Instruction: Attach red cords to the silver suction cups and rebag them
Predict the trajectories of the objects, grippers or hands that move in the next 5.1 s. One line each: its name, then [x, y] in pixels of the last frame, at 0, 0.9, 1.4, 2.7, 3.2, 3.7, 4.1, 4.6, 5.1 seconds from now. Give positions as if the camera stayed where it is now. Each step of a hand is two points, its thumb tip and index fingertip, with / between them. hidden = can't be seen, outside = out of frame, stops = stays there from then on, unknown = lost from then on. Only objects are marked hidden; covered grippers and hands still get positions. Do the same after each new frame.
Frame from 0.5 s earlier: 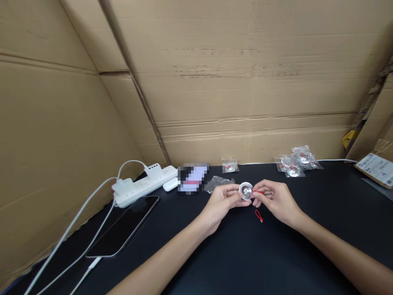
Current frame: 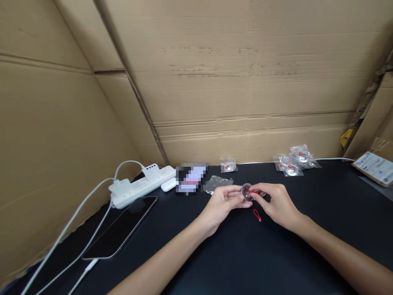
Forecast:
silver suction cup: [246, 192] [250, 196] [246, 197] stops
red cord: [256, 208] [257, 207] [255, 206] [251, 201] [252, 206] [250, 202] [253, 205] [254, 210] [254, 211]
left hand: [250, 195]/[252, 190] [253, 201]/[253, 193] [248, 200]/[246, 197] [253, 197]/[243, 201] [251, 198]/[243, 200] [245, 199]/[239, 198] [248, 199]/[243, 199] stops
right hand: [253, 194]/[248, 195] [255, 194]/[251, 199] [252, 197]/[246, 201] [250, 202]/[248, 207] [250, 201]/[247, 208] [249, 201]/[246, 203] [250, 201]/[249, 207] [250, 199]/[245, 203] [251, 200]/[245, 202]

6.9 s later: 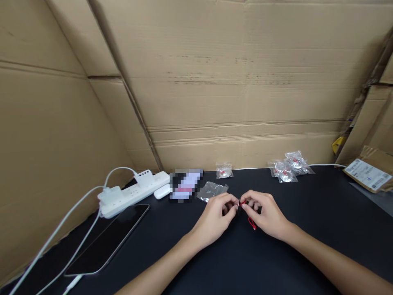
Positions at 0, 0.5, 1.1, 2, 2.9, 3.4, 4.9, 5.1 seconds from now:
silver suction cup: [239, 203] [236, 202] [238, 204] [231, 199] [231, 198] [226, 205] [230, 221] [230, 221]
silver suction cup: [252, 197] [252, 197] [252, 197] [252, 197] [252, 197] [251, 200] [242, 211] [243, 210]
red cord: [249, 217] [245, 216] [248, 216] [248, 219] [260, 190] [257, 191] [245, 206] [246, 206]
left hand: [238, 207]/[241, 209] [235, 201]/[236, 208] [243, 205]/[241, 204] [232, 199]/[230, 195] [232, 200]/[231, 193] [231, 191]/[235, 193] [244, 203]/[241, 212] [244, 205]/[242, 213]
right hand: [244, 206]/[241, 207] [241, 206]/[240, 210] [240, 205]/[241, 205] [254, 223]/[256, 224] [259, 191]/[255, 192] [250, 194]/[251, 191] [246, 206]/[245, 212] [248, 207]/[246, 212]

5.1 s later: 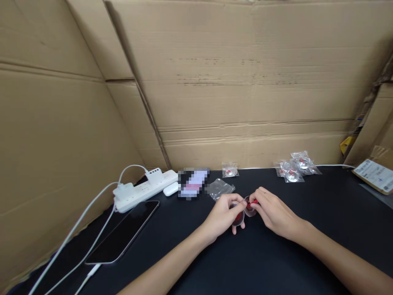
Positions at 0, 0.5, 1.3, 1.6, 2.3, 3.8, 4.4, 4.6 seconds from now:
silver suction cup: [238, 216] [238, 217] [240, 219] [239, 219] [236, 213] [239, 208] [245, 202] [243, 199]
silver suction cup: [250, 206] [249, 208] [249, 211] [249, 210] [246, 201] [251, 195] [248, 195] [248, 198]
red cord: [252, 202] [250, 205] [249, 208] [246, 208] [242, 206] [246, 201] [247, 199] [245, 192]
left hand: [251, 201]/[248, 209] [248, 202]/[246, 210] [249, 203]/[246, 213] [250, 202]/[246, 211] [248, 195]/[246, 202] [245, 194]/[250, 193] [247, 201]/[248, 191] [242, 198]/[247, 188]
right hand: [255, 203]/[253, 208] [256, 204]/[254, 213] [253, 207]/[251, 214] [253, 207]/[251, 215] [248, 200]/[248, 200] [250, 195]/[253, 200] [254, 199]/[249, 196] [252, 202]/[244, 196]

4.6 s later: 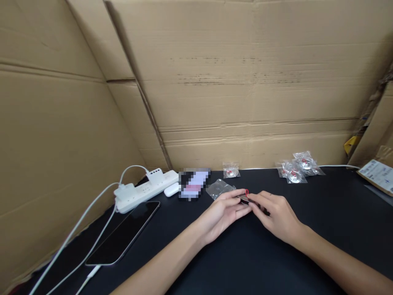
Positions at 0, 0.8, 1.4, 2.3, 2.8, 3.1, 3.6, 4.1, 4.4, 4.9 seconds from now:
silver suction cup: [244, 201] [244, 198] [247, 205] [247, 236] [245, 239] [245, 243] [245, 237] [245, 241] [243, 238] [244, 243]
silver suction cup: [249, 200] [247, 198] [249, 204] [248, 235] [246, 238] [247, 242] [246, 236] [246, 240] [244, 237] [245, 242]
red cord: [247, 193] [248, 192] [253, 202] [254, 234] [252, 236] [253, 241] [252, 233] [252, 238] [250, 236] [252, 241]
left hand: [244, 200]/[249, 190] [247, 196]/[247, 188] [255, 212]/[254, 202] [256, 233]/[256, 238] [254, 234]/[255, 242] [253, 240]/[253, 246] [252, 230]/[253, 240] [253, 236]/[253, 242] [251, 233]/[252, 240] [255, 241]/[255, 244]
right hand: [254, 204]/[246, 198] [253, 202]/[249, 196] [256, 202]/[256, 206] [259, 235]/[242, 244] [256, 235]/[252, 232] [255, 243]/[256, 239] [253, 234]/[253, 231] [255, 241]/[248, 224] [251, 239]/[251, 224] [258, 246]/[248, 237]

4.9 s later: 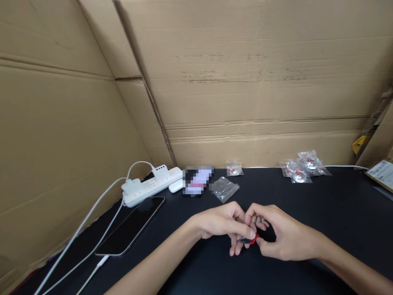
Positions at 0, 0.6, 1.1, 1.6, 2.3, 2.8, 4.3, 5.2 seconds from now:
silver suction cup: [246, 240] [244, 236] [247, 226] [252, 212] [258, 193] [262, 186] [247, 207] [247, 215]
silver suction cup: [247, 239] [245, 235] [248, 224] [253, 210] [259, 192] [263, 186] [248, 206] [247, 214]
red cord: [254, 238] [252, 235] [255, 225] [258, 214] [262, 197] [266, 189] [254, 200] [250, 211]
clear plastic bag: [224, 189] [224, 189] [224, 189] [227, 189] [251, 191] [252, 188] [248, 206] [249, 209]
left hand: [258, 238]/[258, 242] [254, 231]/[250, 240] [254, 216]/[256, 231] [223, 183]/[223, 179] [244, 194]/[243, 198] [248, 190]/[242, 187] [258, 203]/[263, 192] [256, 198]/[265, 196]
right hand: [261, 244]/[251, 234] [256, 237]/[253, 229] [258, 229]/[259, 219] [259, 215]/[265, 206] [262, 196]/[272, 193] [268, 188]/[277, 188] [257, 204]/[252, 202] [257, 200]/[250, 202]

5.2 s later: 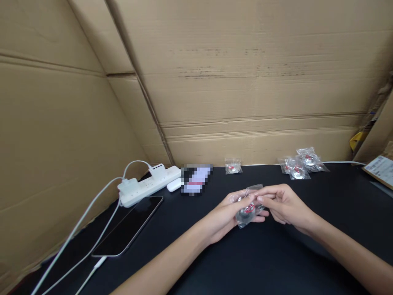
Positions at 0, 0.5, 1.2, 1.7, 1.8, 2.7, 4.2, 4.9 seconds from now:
silver suction cup: [246, 212] [243, 193] [257, 222] [256, 223] [256, 225] [256, 216] [256, 224] [268, 178]
silver suction cup: [247, 211] [243, 192] [257, 221] [256, 222] [256, 224] [256, 215] [256, 223] [268, 177]
red cord: [249, 209] [246, 188] [258, 218] [257, 219] [256, 218] [255, 213] [255, 220] [268, 176]
clear plastic bag: [249, 206] [244, 186] [256, 214] [255, 217] [255, 218] [256, 211] [256, 218] [268, 174]
left hand: [256, 195]/[264, 193] [249, 189]/[250, 181] [251, 195]/[253, 192] [251, 201]/[250, 189] [250, 201]/[251, 192] [246, 192]/[248, 193] [248, 204]/[243, 215] [244, 184]/[247, 181]
right hand: [257, 198]/[249, 199] [263, 185]/[263, 176] [262, 191]/[259, 190] [262, 198]/[257, 200] [261, 201]/[255, 202] [261, 192]/[256, 192] [261, 202]/[262, 204] [272, 181]/[271, 181]

